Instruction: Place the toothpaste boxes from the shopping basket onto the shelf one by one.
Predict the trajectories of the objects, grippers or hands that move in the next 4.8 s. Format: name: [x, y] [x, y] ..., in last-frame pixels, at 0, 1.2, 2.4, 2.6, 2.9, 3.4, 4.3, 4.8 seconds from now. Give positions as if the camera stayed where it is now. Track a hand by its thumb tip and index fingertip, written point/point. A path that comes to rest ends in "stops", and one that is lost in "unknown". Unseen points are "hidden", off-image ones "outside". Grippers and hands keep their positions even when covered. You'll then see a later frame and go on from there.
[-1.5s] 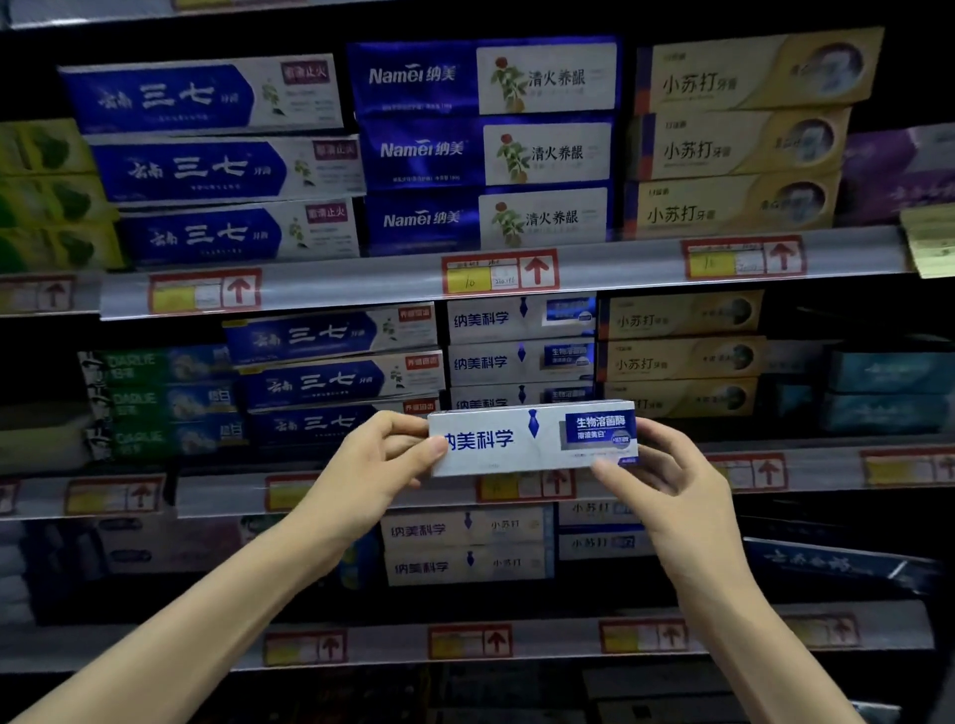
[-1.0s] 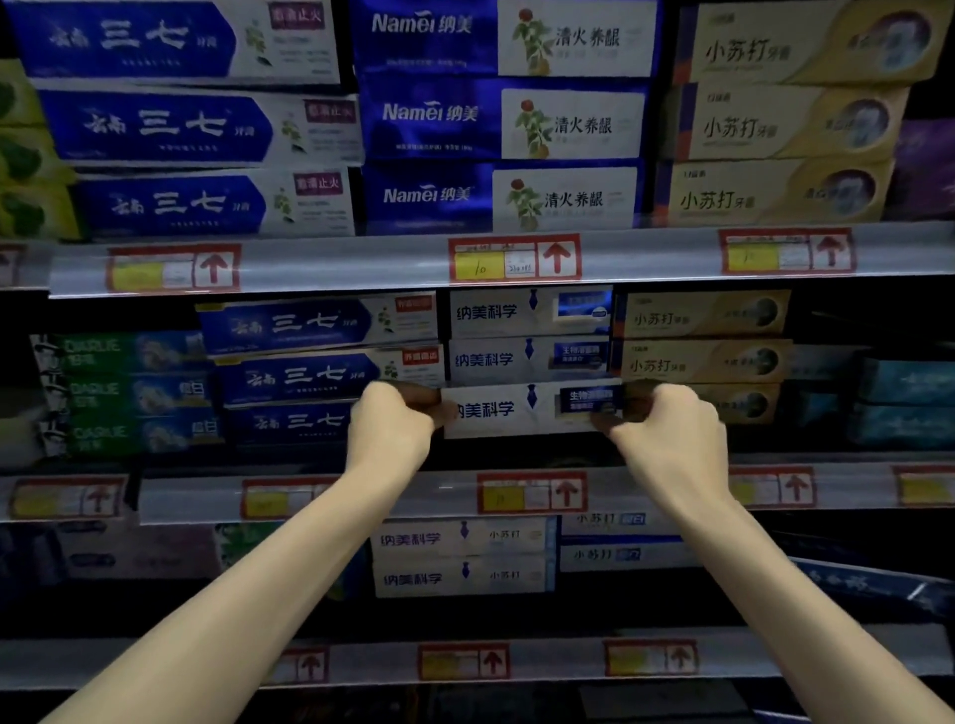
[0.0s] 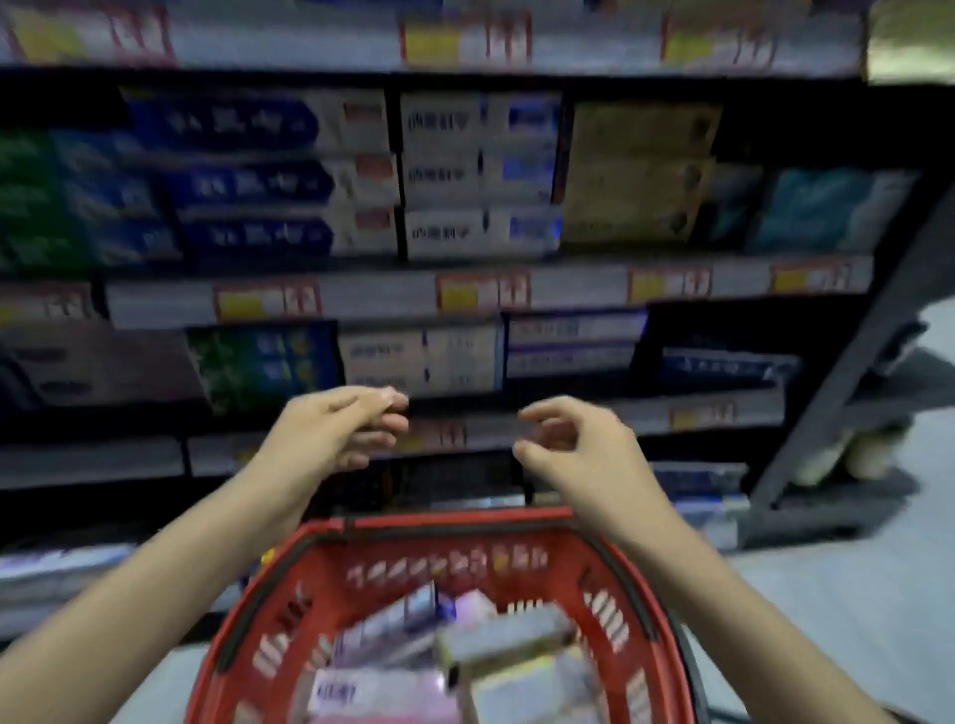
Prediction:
white and blue Namei toothpaste box: hidden outside [425, 546] [440, 519] [445, 497] [456, 449] [468, 430] [432, 428]
left hand: [385, 392]/[402, 405] [380, 572]/[399, 580] [357, 528]/[368, 570] [358, 522]/[374, 532] [358, 504]/[377, 510] [390, 511]/[410, 509] [375, 437]/[370, 418] [328, 399]/[367, 406]
right hand: [514, 447]/[516, 422] outside [487, 556]/[467, 487] [498, 540]/[490, 466] [503, 508]/[506, 464] [466, 495]/[472, 482] [489, 510]/[484, 449] [482, 480]/[491, 432]

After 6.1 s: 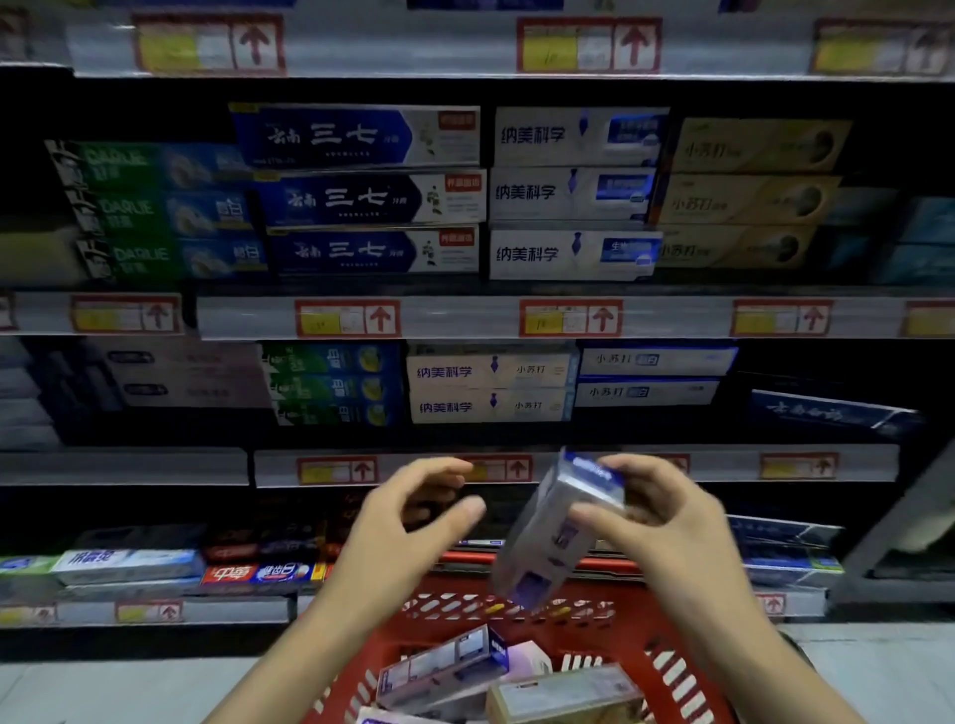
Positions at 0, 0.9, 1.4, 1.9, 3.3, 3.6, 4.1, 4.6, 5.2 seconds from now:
white and blue Namei toothpaste box: [555, 530] [549, 472] [604, 337] [600, 182] [583, 205] stops
white and blue Namei toothpaste box: [443, 669] [443, 669] [443, 669] [443, 669] [443, 669] [443, 669] [432, 671] [440, 667] [557, 667]
left hand: [486, 501]/[473, 468] [471, 489]/[478, 464] [502, 359]/[511, 327] [513, 190]/[513, 189] [489, 470]/[496, 485] [464, 574]/[473, 575] [426, 533]/[437, 540] [426, 547]/[441, 552] [544, 643]/[542, 626]
right hand: [574, 518]/[597, 471] [622, 476]/[625, 457] [687, 349]/[716, 317] [672, 202]/[679, 187] [615, 532]/[611, 481] [551, 716]/[547, 672] [486, 674]/[477, 617] [438, 649]/[462, 620] [576, 574]/[588, 569]

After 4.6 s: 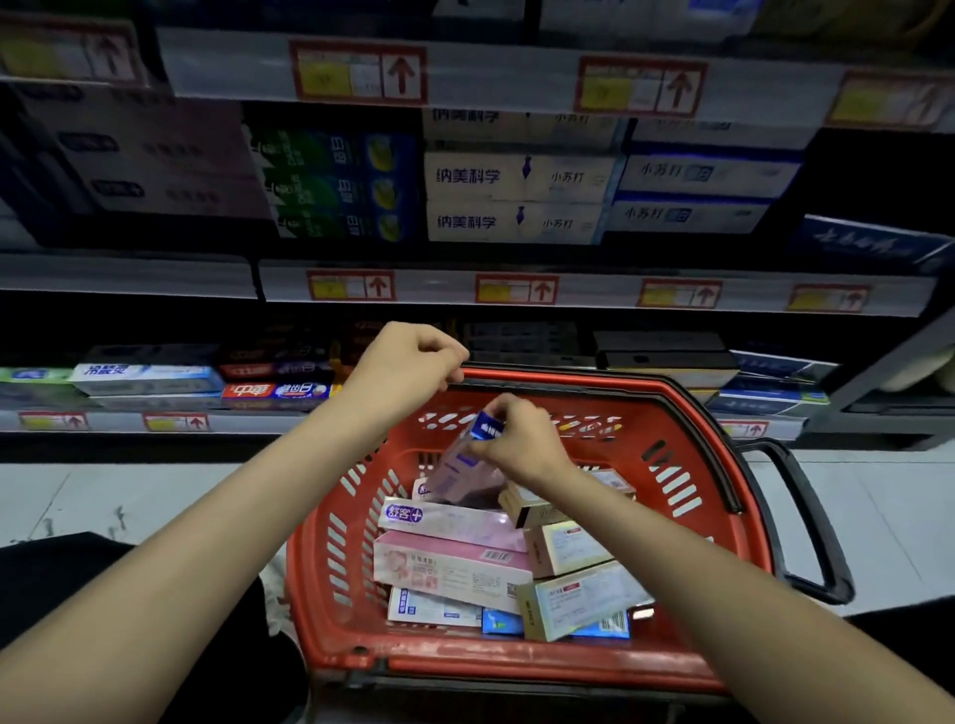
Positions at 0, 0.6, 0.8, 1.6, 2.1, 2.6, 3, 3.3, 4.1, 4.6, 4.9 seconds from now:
white and blue Namei toothpaste box: [464, 461] [597, 445] [590, 464] [610, 313] [634, 266] [763, 44] outside outside outside stops
left hand: [456, 351]/[471, 357] [583, 426]/[574, 419] [594, 435]/[592, 420] [499, 308]/[518, 315] [519, 270]/[522, 240] [557, 65]/[568, 52] outside outside outside outside [673, 86]/[709, 115]
right hand: [461, 448]/[483, 425] [624, 365]/[628, 367] [615, 368]/[619, 374] [720, 292]/[682, 302] [737, 272]/[694, 287] [884, 91]/[909, 43] outside outside outside outside [916, 141]/outside

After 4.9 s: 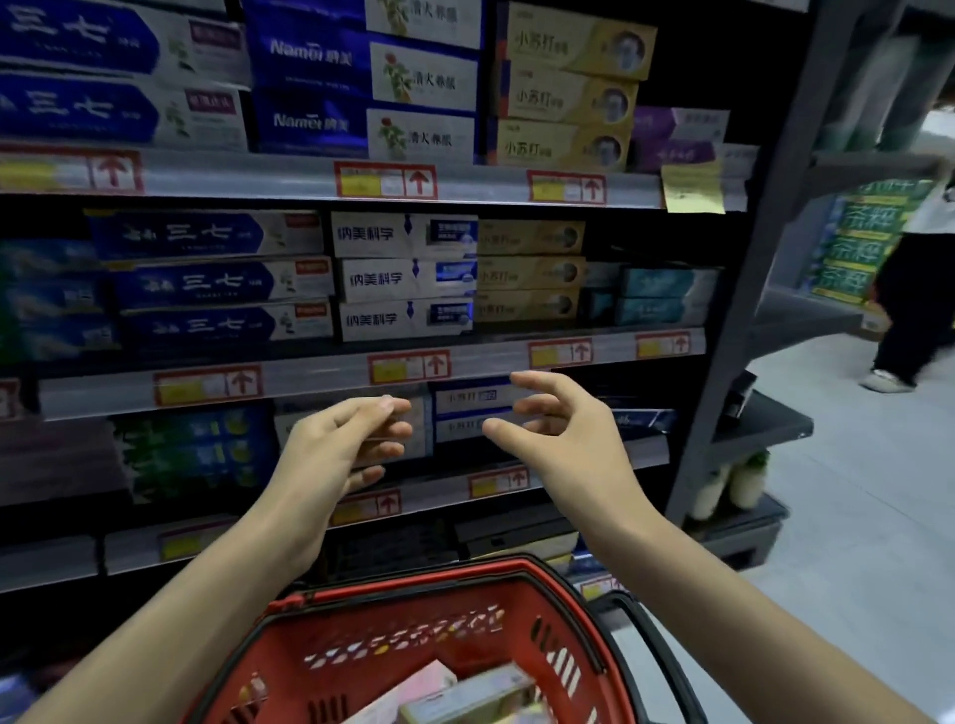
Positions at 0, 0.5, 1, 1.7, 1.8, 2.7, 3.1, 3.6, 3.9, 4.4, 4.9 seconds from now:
yellow baking soda toothpaste box: [467, 699] [467, 699] [467, 699] [493, 704] [507, 707] [560, 666] [547, 564] [547, 544] [549, 546] [557, 579] [549, 603]
left hand: [381, 399]/[409, 407] [385, 492]/[407, 505] [404, 631]/[412, 655] outside/[428, 703] outside/[443, 692] [516, 622]/[519, 641] [472, 539]/[485, 559] [456, 536]/[474, 542] [455, 537]/[471, 521] [464, 569]/[484, 555] [451, 589]/[470, 582]
right hand: [490, 417]/[512, 374] [490, 523]/[504, 485] [483, 690]/[483, 638] outside outside outside [623, 560]/[648, 575] [617, 510]/[606, 527] [621, 522]/[615, 529] [626, 560]/[614, 569] [636, 616]/[606, 577]

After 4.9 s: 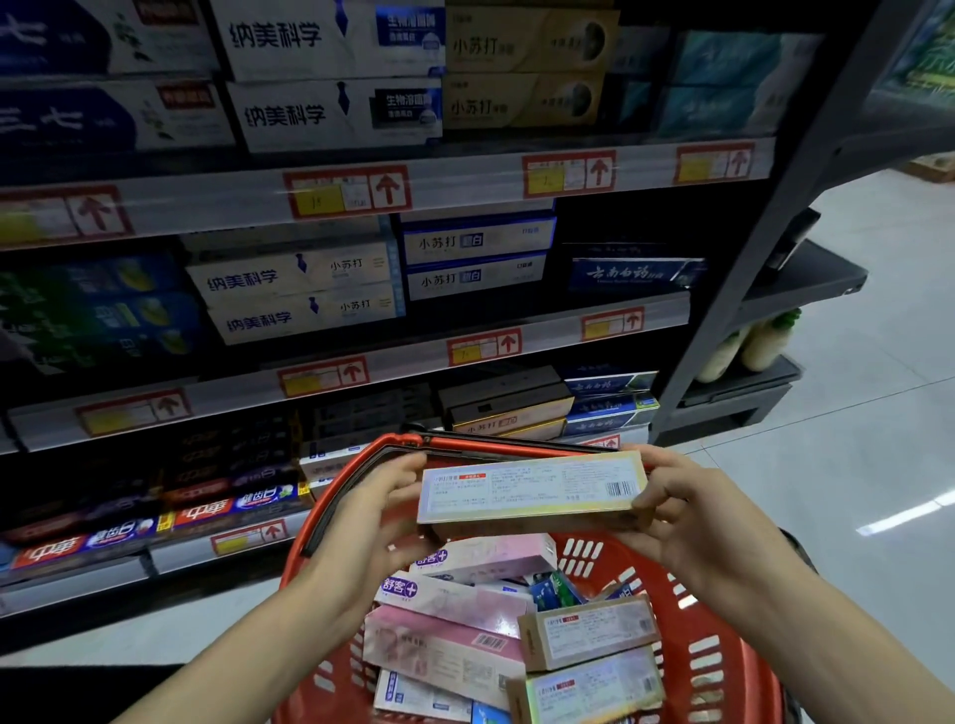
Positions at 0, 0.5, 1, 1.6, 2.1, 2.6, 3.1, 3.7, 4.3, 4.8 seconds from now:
yellow baking soda toothpaste box: [531, 493] [544, 504] [548, 504] [564, 386] [588, 323] [578, 77] [552, 95] [552, 106] stops
left hand: [415, 474]/[441, 464] [460, 501]/[470, 501] [461, 544]/[463, 472] [437, 398]/[444, 371] [462, 337]/[465, 310] [452, 83]/[451, 46] [442, 102]/[448, 90] [496, 108]/[512, 116] [468, 535]/[486, 547] [483, 586]/[508, 596]
right hand: [636, 509]/[603, 464] [642, 533]/[619, 451] [614, 478]/[599, 488] [656, 366]/[638, 360] [675, 317]/[660, 295] [661, 81]/[673, 39] [635, 116]/[648, 116] [639, 123]/[660, 85] [552, 577]/[555, 547] [564, 652]/[502, 609]

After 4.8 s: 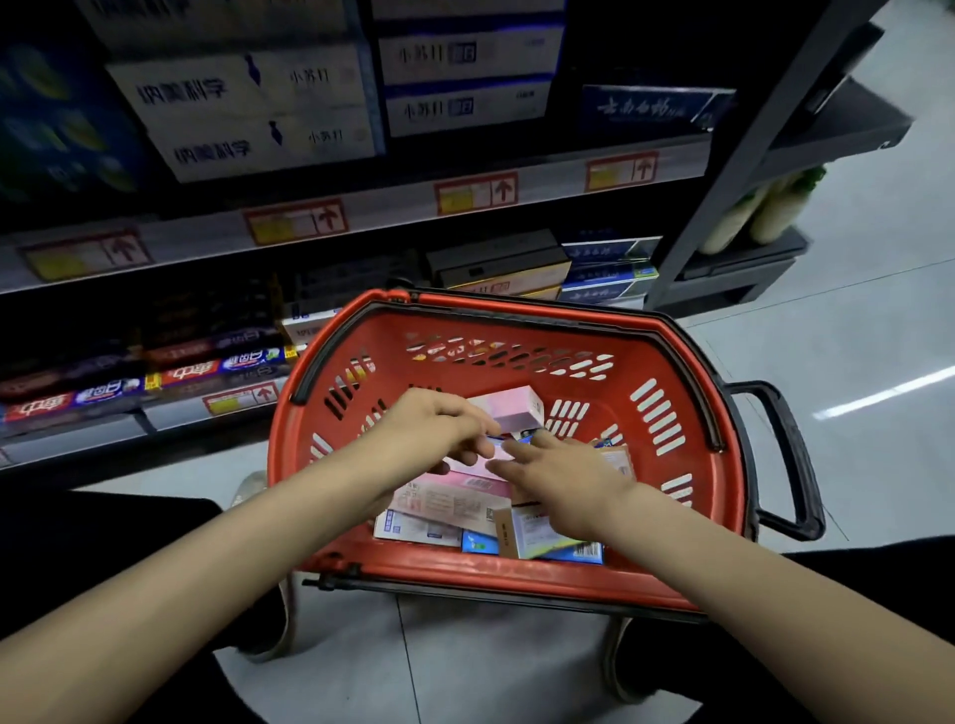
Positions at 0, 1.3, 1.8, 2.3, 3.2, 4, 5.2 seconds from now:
yellow baking soda toothpaste box: [585, 470] [511, 433] [517, 417] [487, 411] [505, 447] [541, 339] outside
left hand: [473, 425]/[498, 434] [412, 389]/[435, 442] [460, 439]/[458, 456] [509, 460]/[520, 457] [396, 386]/[428, 416] [438, 321]/[453, 344] outside
right hand: [548, 487]/[491, 453] [592, 476]/[601, 404] [591, 478]/[605, 428] [489, 461]/[499, 471] [609, 491]/[565, 443] [628, 360]/[609, 362] outside

